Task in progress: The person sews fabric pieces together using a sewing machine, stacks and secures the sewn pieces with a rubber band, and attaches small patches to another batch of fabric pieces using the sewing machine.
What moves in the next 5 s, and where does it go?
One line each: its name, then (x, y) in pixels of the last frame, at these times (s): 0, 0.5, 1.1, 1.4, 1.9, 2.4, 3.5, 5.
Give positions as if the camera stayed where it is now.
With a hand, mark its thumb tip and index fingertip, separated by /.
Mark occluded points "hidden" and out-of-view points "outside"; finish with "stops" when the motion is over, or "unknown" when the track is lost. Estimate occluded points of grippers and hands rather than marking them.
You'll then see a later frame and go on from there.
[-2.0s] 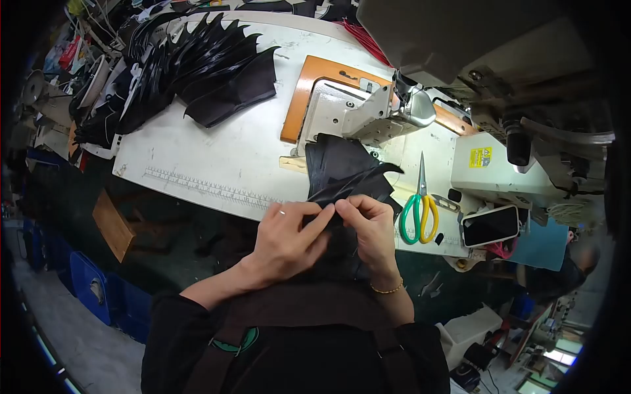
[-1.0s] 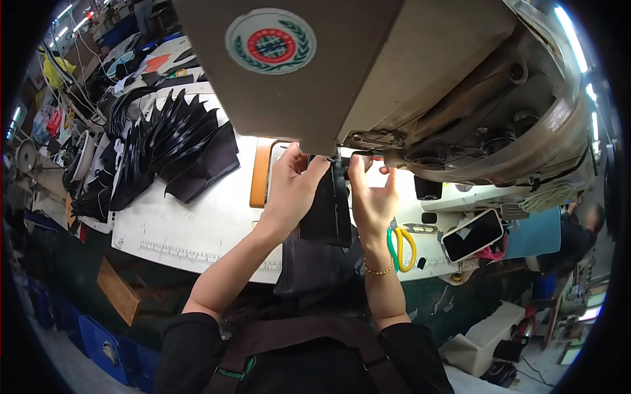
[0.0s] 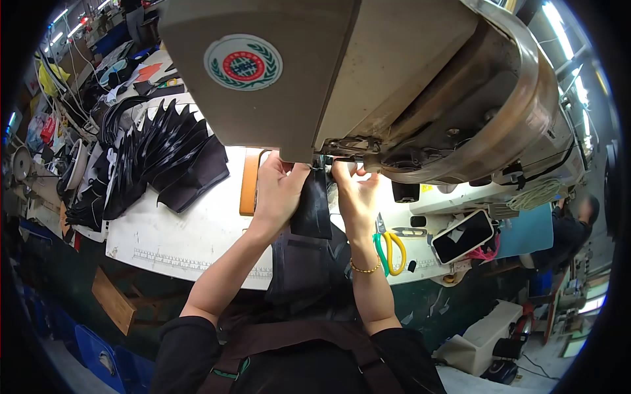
black leather piece with tab: (312, 199) (308, 195) (268, 216) (231, 197) (202, 176) (198, 185) stops
black leather piece with tab: (306, 261) (306, 261) (306, 261) (306, 261) (306, 261) (267, 253) (261, 264) (262, 264)
left hand: (309, 161)/(309, 164) (307, 158)/(309, 158) (256, 229)/(259, 224) (200, 207)/(205, 199) (193, 191)/(194, 174) (255, 240)/(266, 222) (272, 272)/(272, 257) unknown
right hand: (336, 183)/(338, 167) (347, 164)/(347, 170) (283, 234)/(283, 247) (271, 246)/(269, 248) (310, 251)/(308, 240) (318, 251)/(315, 249) (298, 271)/(296, 269) (297, 267)/(293, 268)

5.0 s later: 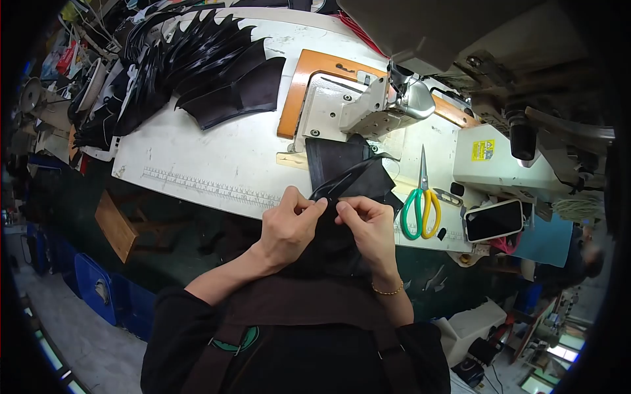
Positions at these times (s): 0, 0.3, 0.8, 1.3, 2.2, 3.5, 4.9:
black leather piece with tab: (340, 192) (339, 192) (340, 190) (338, 190) (339, 158) (377, 138) (321, 176)
right hand: (342, 206)/(334, 206) (342, 205)/(336, 206) (342, 206)/(335, 206) (339, 207)/(334, 208) (349, 154)/(347, 150) (416, 139)/(422, 133) (334, 187)/(328, 184)

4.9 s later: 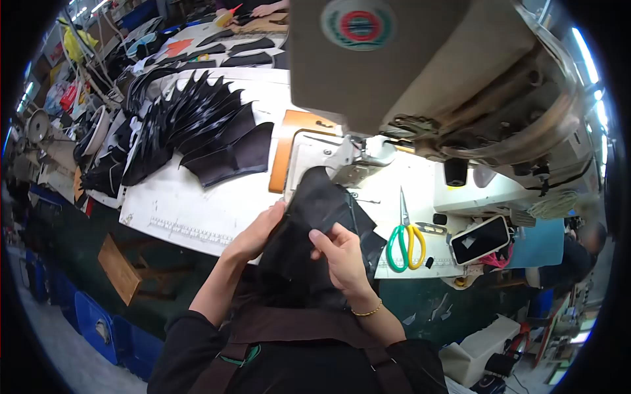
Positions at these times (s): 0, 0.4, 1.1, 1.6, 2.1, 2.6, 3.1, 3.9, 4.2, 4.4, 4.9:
black leather piece with tab: (304, 225) (250, 175) (234, 162) stops
black leather piece with tab: (362, 222) (362, 222) (334, 244) (317, 252) (317, 237) (322, 234) (323, 233) (321, 233) (320, 232) (321, 232) (327, 209)
left hand: (291, 210)/(299, 209) (226, 172)/(226, 171) (307, 285)/(301, 270) (303, 255)/(304, 255) (295, 245)/(301, 238) (299, 244)/(306, 238) (301, 243)/(308, 237) (302, 242)/(309, 239) (301, 243)/(309, 239) (301, 251)/(305, 246) (314, 182)/(313, 196)
right hand: (317, 232)/(312, 231) (320, 239)/(318, 236) (370, 232)/(368, 229) (347, 250)/(346, 244) (319, 244)/(317, 249) (322, 243)/(319, 247) (328, 243)/(323, 245) (324, 244)/(321, 245) (321, 244)/(318, 247) (319, 248)/(318, 251) (343, 193)/(344, 180)

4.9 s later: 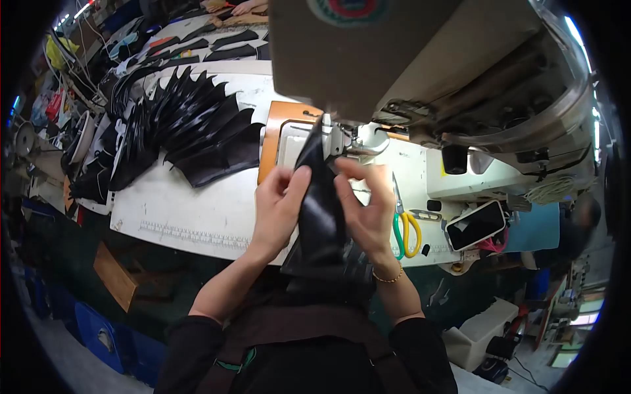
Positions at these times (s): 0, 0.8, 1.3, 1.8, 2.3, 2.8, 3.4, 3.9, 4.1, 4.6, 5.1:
black leather piece with tab: (318, 202) (341, 178) (342, 175) (343, 173) (300, 198) (223, 142) (224, 159) stops
black leather piece with tab: (326, 190) (326, 190) (326, 190) (326, 190) (326, 190) (326, 190) (324, 235) (361, 234) (409, 248) (316, 245) (318, 235)
left hand: (303, 174)/(303, 188) (345, 129)/(339, 130) (344, 124)/(334, 128) (336, 123)/(337, 125) (288, 216)/(286, 210) (207, 144)/(207, 142) (341, 315)/(346, 304) (346, 300)/(346, 273) (348, 284)/(351, 266) (292, 258)/(294, 244) (292, 249)/(299, 247)
right hand: (335, 184)/(335, 170) (384, 159)/(380, 148) (370, 160)/(379, 156) (382, 140)/(380, 151) (308, 222)/(309, 227) (343, 231)/(342, 224) (340, 236)/(339, 231) (409, 218)/(409, 222) (449, 238)/(449, 240) (323, 252)/(324, 250) (316, 248)/(314, 249)

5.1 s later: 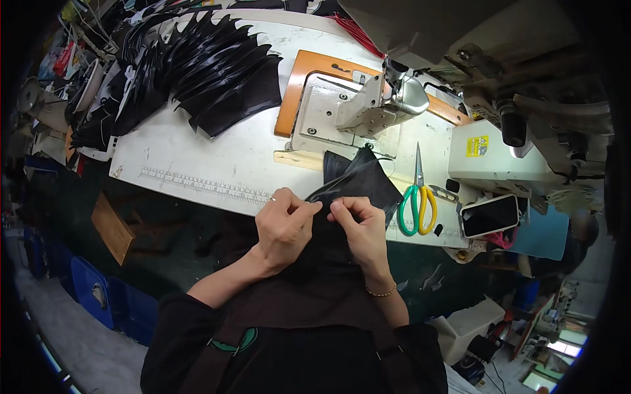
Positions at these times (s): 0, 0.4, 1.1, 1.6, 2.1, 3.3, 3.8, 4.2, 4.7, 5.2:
black leather piece with tab: (337, 193) (341, 193) (341, 193) (339, 183) (391, 134) (382, 132) (377, 134) (378, 136) (381, 134) (373, 134)
left hand: (307, 206)/(316, 205) (310, 208)/(320, 206) (318, 220)/(326, 212) (320, 174)/(320, 182) (388, 97)/(380, 105) (390, 81)/(384, 82) (389, 83)/(384, 79) (388, 85)/(381, 79) (386, 81)/(378, 77) (389, 76)/(383, 76)
right hand: (334, 208)/(331, 209) (336, 208)/(332, 208) (334, 210)/(332, 208) (345, 176)/(340, 168) (401, 118)/(407, 104) (408, 111)/(407, 133) (405, 112)/(402, 128) (405, 113)/(402, 129) (404, 109)/(404, 126) (405, 111)/(400, 124)

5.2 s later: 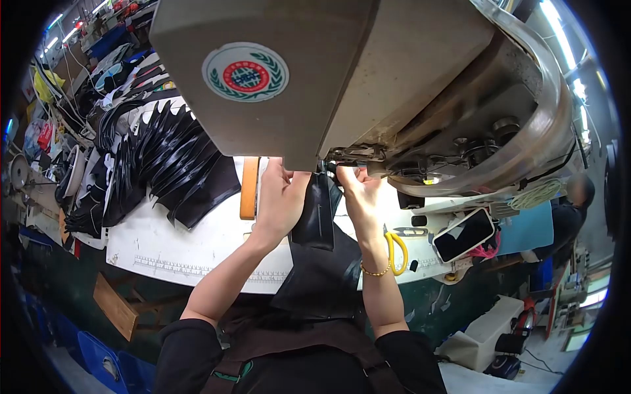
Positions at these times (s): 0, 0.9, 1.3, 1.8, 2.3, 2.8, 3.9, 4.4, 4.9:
black leather piece with tab: (315, 209) (270, 247) (211, 191) (207, 202) stops
black leather piece with tab: (320, 274) (320, 274) (320, 274) (305, 273) (355, 266) (270, 258) (363, 244) (287, 287) (285, 267)
black leather piece with tab: hidden hidden hidden hidden hidden (245, 264) (291, 262) (266, 254) (266, 254)
left hand: (310, 161)/(307, 160) (246, 257)/(248, 241) (190, 197)/(190, 194) (235, 228)/(234, 212) (306, 284)/(296, 251) (285, 286)/(277, 267) (263, 267)/(249, 250) (292, 292)/(295, 288) (277, 273)/(280, 267)
right hand: (347, 173)/(346, 186) (278, 254)/(286, 235) (310, 260)/(310, 253) (327, 274)/(326, 268) (406, 258)/(405, 256) (317, 264)/(321, 263) (424, 254)/(424, 255) (339, 293)/(340, 289) (301, 271)/(298, 273)

